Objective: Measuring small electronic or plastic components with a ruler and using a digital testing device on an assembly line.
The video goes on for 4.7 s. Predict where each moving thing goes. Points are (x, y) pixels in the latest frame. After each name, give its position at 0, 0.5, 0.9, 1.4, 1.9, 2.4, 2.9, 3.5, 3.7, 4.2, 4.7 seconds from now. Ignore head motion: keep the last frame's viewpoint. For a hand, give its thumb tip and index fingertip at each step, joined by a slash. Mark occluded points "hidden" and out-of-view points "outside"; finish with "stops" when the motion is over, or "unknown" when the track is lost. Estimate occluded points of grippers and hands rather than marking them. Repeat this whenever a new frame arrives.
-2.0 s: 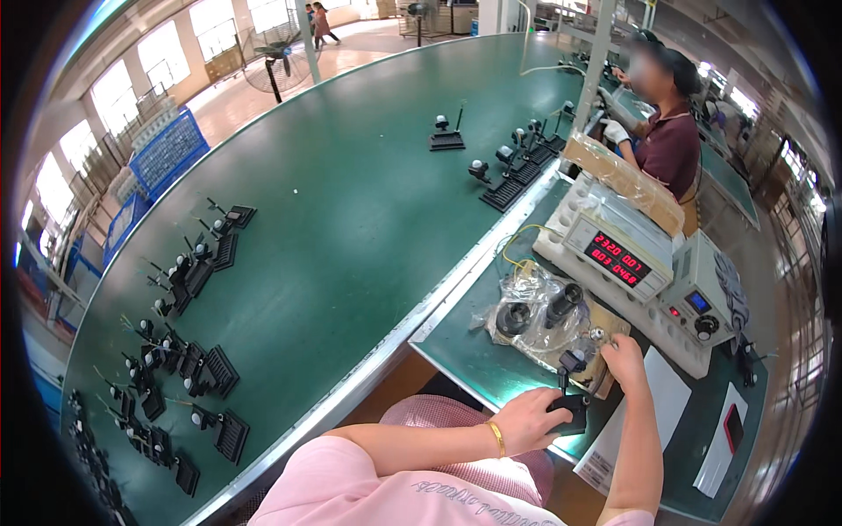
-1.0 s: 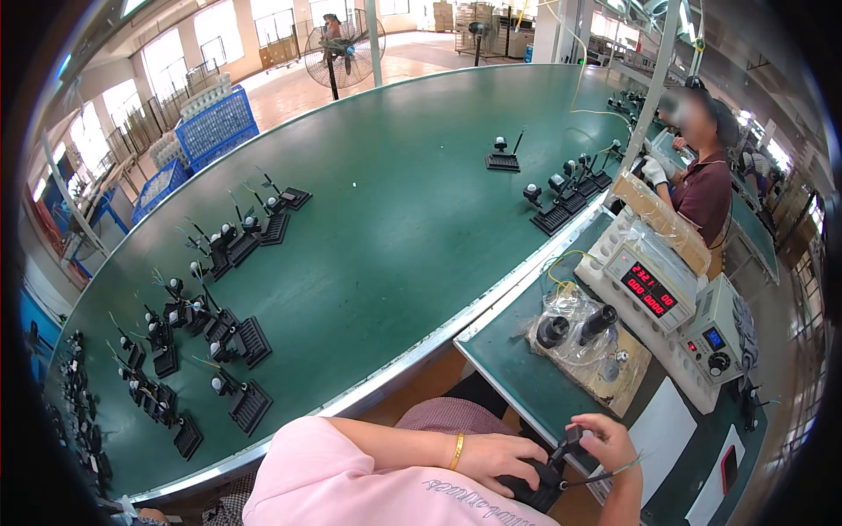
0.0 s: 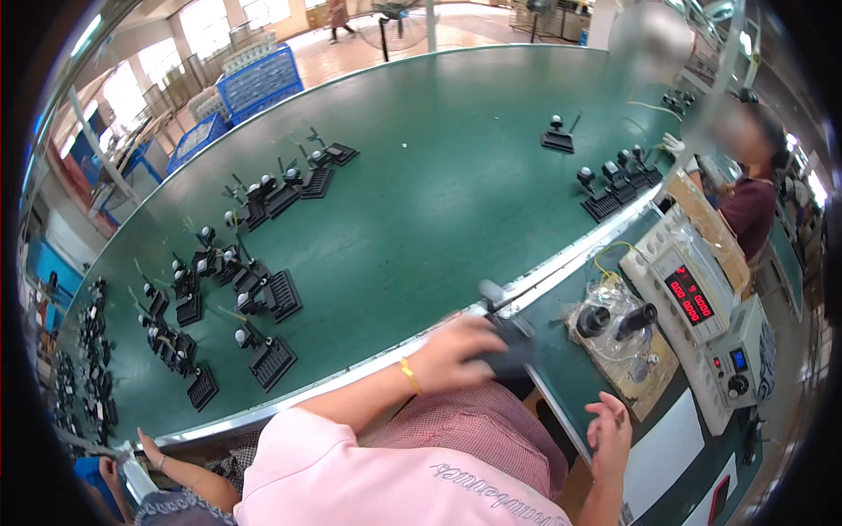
black sensor floodlight: (508, 345) (301, 308) stops
black sensor floodlight: (558, 138) (558, 138) (558, 138) (562, 141) (504, 215) (581, 403) (592, 440) (601, 435) (602, 432) (605, 420) (605, 421)
metal tweezers: (618, 418) (580, 418) (584, 435) (582, 428) (580, 422) (631, 387) (647, 403) (653, 396) (656, 384) (649, 374) (647, 371)
left hand: (480, 372)/(494, 347) (363, 305)/(364, 287) (537, 201)/(538, 182) (555, 156)/(550, 134) (486, 235)/(487, 208) (535, 425)/(567, 395) (545, 458)/(580, 433) (568, 453)/(592, 429) (575, 451)/(600, 427) (590, 444)/(610, 421) (589, 441)/(608, 419)
right hand: (602, 413)/(602, 397) (571, 414)/(572, 403) (572, 427)/(576, 416) (572, 433)/(571, 432) (569, 415)/(572, 404) (619, 379)/(616, 363) (631, 397)/(625, 390) (645, 388)/(652, 386) (648, 381)/(646, 384) (644, 376)/(644, 378) (643, 377)/(643, 376)

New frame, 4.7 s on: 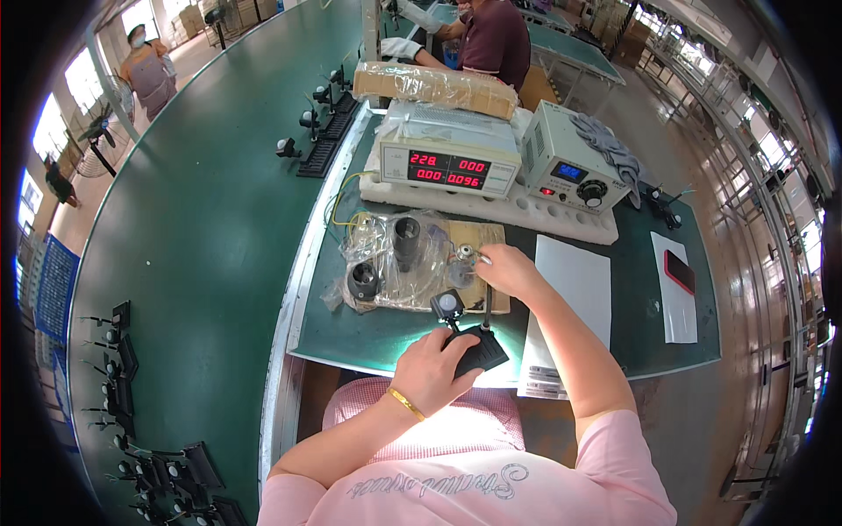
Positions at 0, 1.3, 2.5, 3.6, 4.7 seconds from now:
black sensor floodlight: (472, 346) (223, 367) (216, 375) stops
metal tweezers: (483, 259) (614, 299) (608, 374) (562, 429) (432, 371)
printed sticker label: (571, 379) (571, 379) (571, 379) (502, 436) (402, 343)
left hand: (476, 373)/(473, 343) (235, 379)/(220, 363) (577, 372)/(595, 366) (534, 322)/(536, 327) (396, 361)/(407, 354)
right hand: (482, 269)/(485, 264) (608, 293)/(606, 299) (603, 375)/(611, 374) (542, 441)/(545, 443) (422, 376)/(427, 356)

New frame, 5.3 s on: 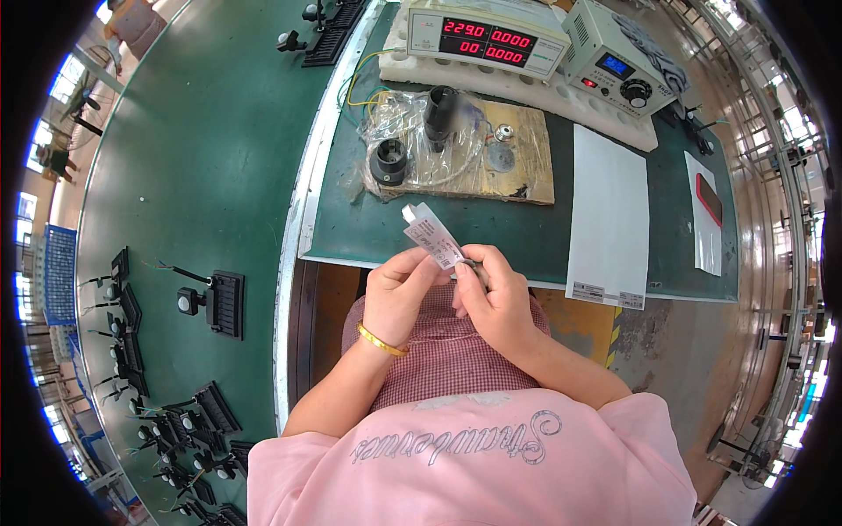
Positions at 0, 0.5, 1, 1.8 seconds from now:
right hand: (460, 274)/(462, 257) (460, 271)/(459, 258) (460, 270)/(458, 259) (447, 266)/(443, 258)

